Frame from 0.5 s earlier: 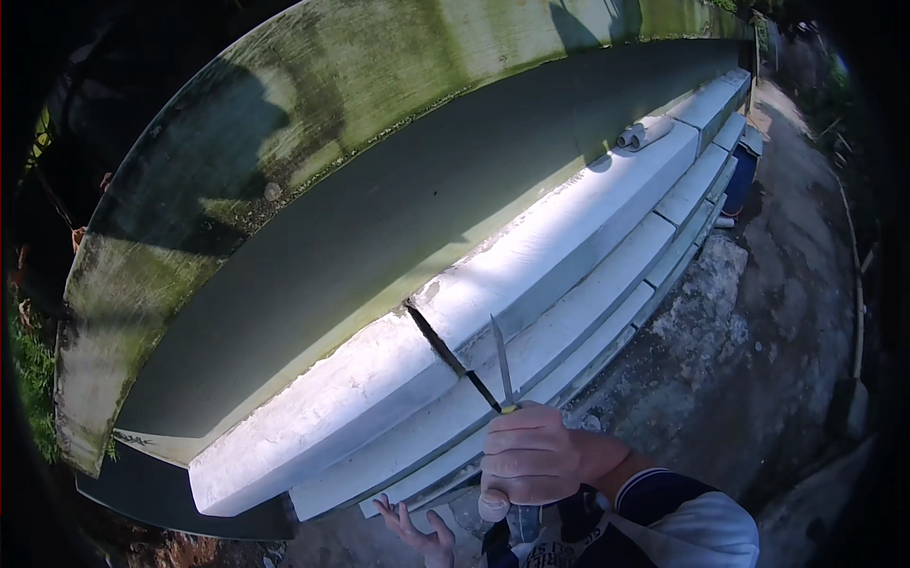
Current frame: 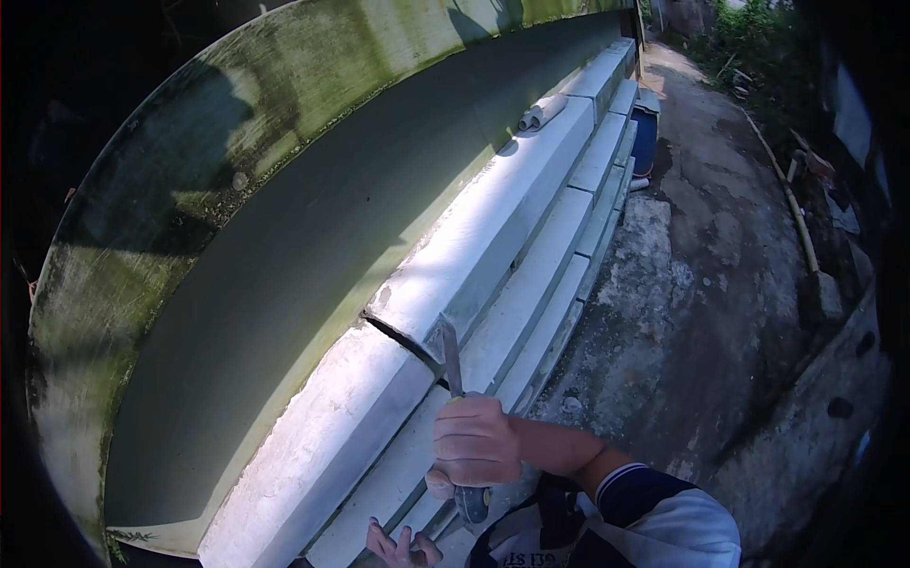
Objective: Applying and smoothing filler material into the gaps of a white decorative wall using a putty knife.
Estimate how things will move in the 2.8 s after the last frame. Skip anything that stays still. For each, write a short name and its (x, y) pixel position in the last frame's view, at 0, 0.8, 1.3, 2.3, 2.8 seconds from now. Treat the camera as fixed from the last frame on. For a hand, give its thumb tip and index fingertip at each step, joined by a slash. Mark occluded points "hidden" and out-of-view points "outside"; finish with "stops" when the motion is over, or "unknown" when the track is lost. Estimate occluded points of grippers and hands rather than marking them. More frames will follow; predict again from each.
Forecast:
putty knife with yellow and dark handle: (459, 405) (450, 444) (485, 398) (474, 380) (465, 433)
left hand: (418, 531)/(399, 522) (359, 547)/(336, 544) (342, 542)/(310, 537) (347, 524)/(285, 515) (356, 529)/(287, 519)
right hand: (429, 491)/(451, 483) (422, 474)/(444, 474) (455, 431)/(462, 436) (438, 451)/(456, 452) (445, 472)/(464, 467)

